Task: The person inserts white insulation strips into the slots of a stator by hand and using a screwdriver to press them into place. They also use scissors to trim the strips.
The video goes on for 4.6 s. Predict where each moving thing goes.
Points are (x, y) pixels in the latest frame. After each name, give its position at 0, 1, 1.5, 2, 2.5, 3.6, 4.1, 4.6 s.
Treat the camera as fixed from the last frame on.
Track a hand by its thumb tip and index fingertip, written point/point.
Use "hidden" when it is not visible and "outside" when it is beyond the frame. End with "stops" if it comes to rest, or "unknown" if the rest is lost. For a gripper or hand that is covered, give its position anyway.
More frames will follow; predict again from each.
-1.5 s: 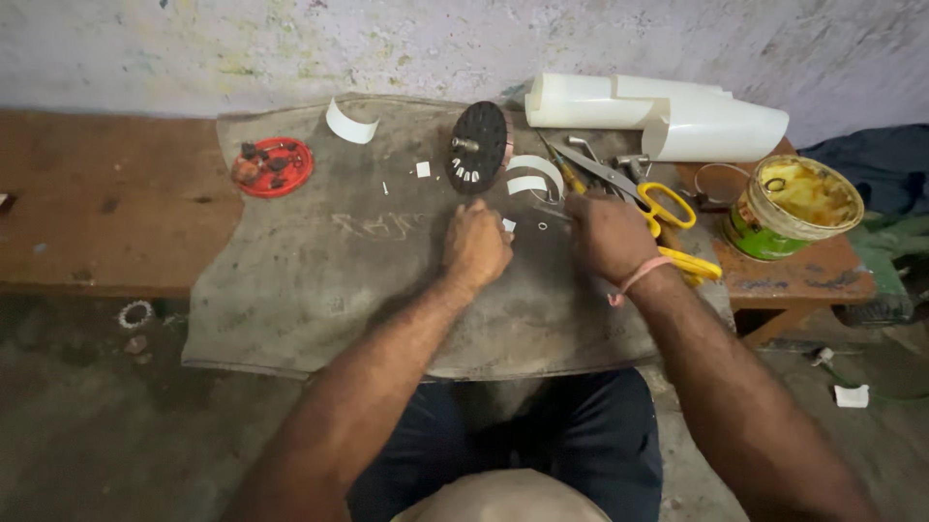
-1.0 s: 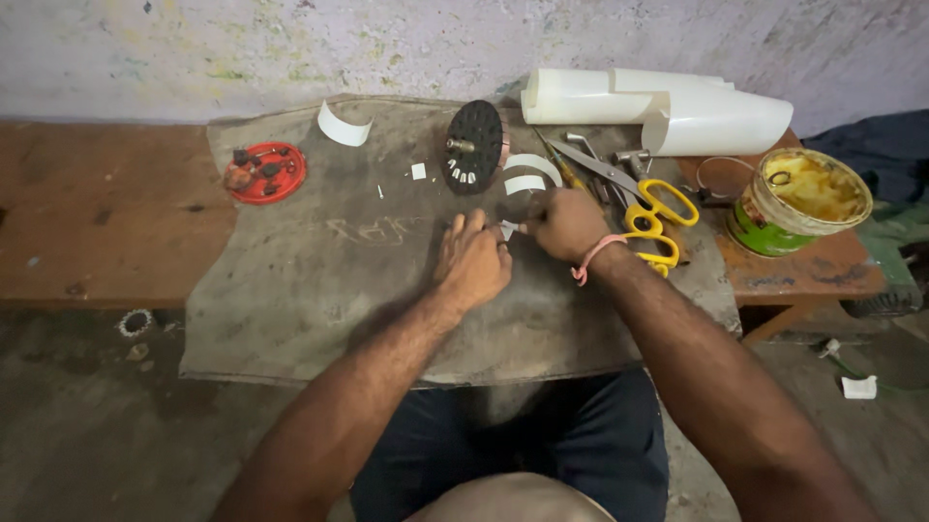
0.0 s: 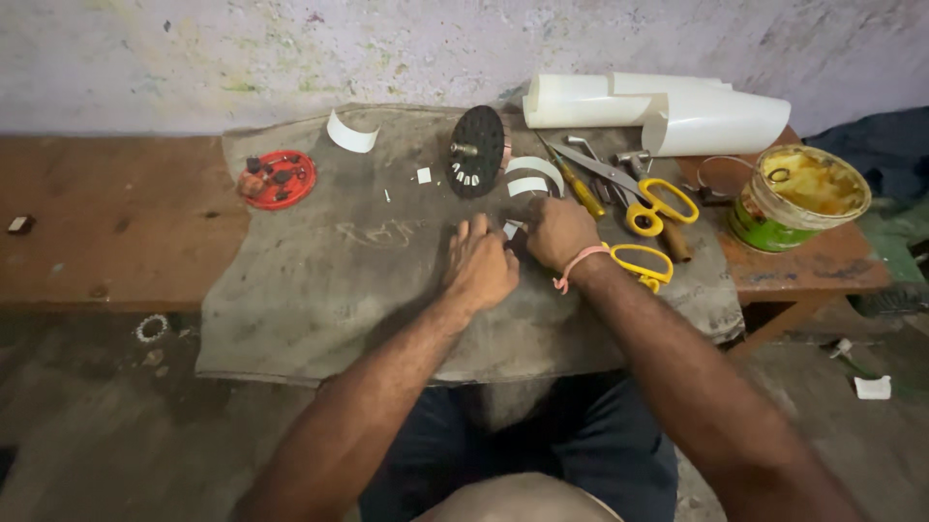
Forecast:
left hand: (511, 256)/(502, 244) (487, 244)/(506, 199) (485, 246)/(501, 211) (498, 230)/(502, 208) (506, 227)/(508, 198) (508, 223)/(508, 218) (509, 231)/(507, 226) (501, 225)/(497, 223)
right hand: (530, 224)/(533, 215) (532, 254)/(511, 230) (537, 264)/(516, 244) (536, 262)/(520, 249) (537, 244)/(537, 235) (523, 224)/(524, 218) (523, 229)/(527, 228) (512, 242)/(507, 220)

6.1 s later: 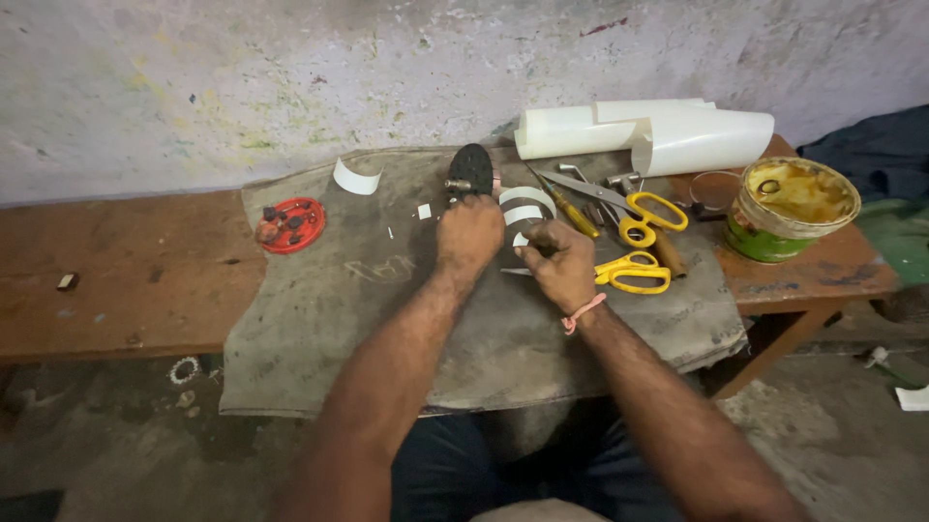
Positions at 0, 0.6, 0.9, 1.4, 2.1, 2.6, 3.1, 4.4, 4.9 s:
black round stator with metal shaft: (472, 180) (449, 175) (449, 173) (435, 160) (434, 161) (437, 163) stops
small white insulation piece: (521, 241) (522, 237) (486, 193) (451, 151) (443, 164) stops
left hand: (488, 210)/(482, 209) (455, 162)/(436, 162) (455, 168)/(445, 156) (429, 163)/(428, 144) (431, 166)/(433, 149) stops
right hand: (522, 249)/(529, 237) (520, 246)/(527, 234) (487, 203)/(494, 188) (453, 161)/(455, 147) (453, 169)/(453, 166) (453, 170)/(456, 169) stops

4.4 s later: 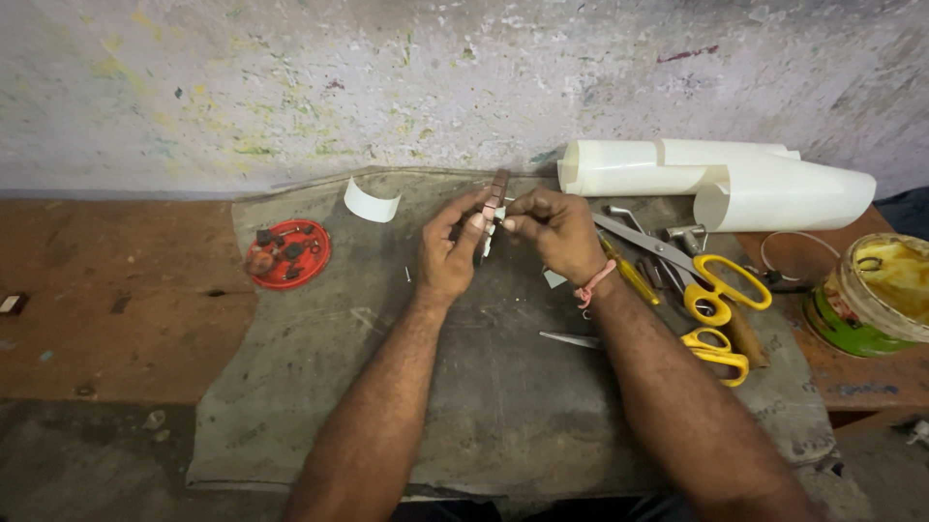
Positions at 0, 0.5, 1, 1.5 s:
right hand: (507, 222)/(509, 219) (505, 222)/(508, 220) (513, 221)/(515, 204) (505, 229)/(506, 179)

